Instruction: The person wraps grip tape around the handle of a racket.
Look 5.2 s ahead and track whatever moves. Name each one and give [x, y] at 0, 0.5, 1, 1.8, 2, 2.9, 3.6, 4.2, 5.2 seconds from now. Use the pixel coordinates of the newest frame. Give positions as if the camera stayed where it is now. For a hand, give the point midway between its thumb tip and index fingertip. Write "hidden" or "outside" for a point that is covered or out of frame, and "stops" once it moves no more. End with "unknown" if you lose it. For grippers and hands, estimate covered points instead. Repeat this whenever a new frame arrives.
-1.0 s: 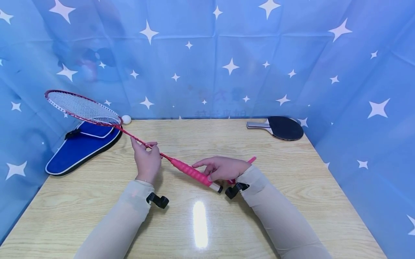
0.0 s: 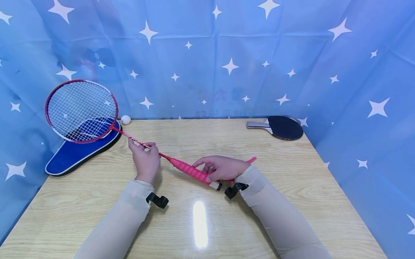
red badminton racket: [127, 135] [128, 135] [127, 135] [128, 134] [128, 133] [132, 127] stops
left hand: [146, 141] [145, 140] [145, 141] [147, 139] [147, 139] [154, 136] stops

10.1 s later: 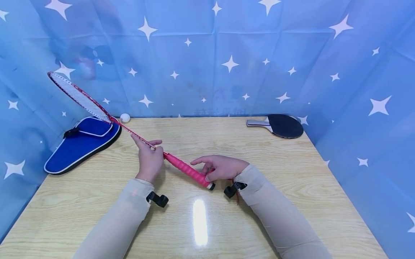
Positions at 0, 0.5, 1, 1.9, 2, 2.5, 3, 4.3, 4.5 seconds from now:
pink grip tape: [199, 178] [200, 176] [200, 176] [200, 174] [200, 174] [200, 173] [200, 172] [200, 187] [200, 187]

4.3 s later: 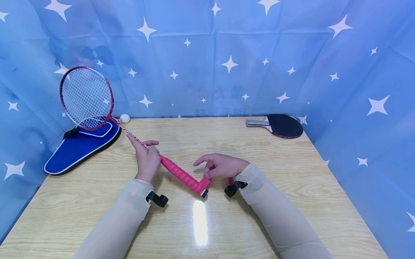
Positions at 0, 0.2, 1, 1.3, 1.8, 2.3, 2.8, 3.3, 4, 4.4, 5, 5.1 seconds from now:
red badminton racket: [124, 129] [125, 128] [122, 132] [121, 133] [120, 133] [117, 133] stops
pink grip tape: [200, 187] [200, 187] [200, 180] [200, 179] [200, 178] [200, 176] [200, 175] [201, 174] stops

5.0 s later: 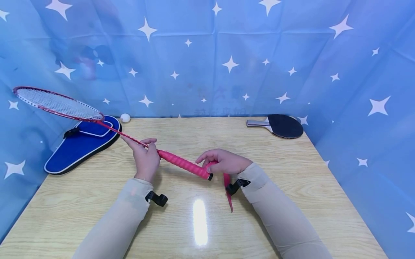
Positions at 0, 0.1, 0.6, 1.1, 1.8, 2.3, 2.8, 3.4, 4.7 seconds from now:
red badminton racket: [117, 132] [117, 132] [121, 132] [121, 131] [122, 131] [122, 131] [122, 131] [123, 131] [128, 127]
left hand: [140, 137] [140, 137] [144, 136] [146, 137] [148, 137] [147, 138] [148, 138] [148, 138] [154, 136]

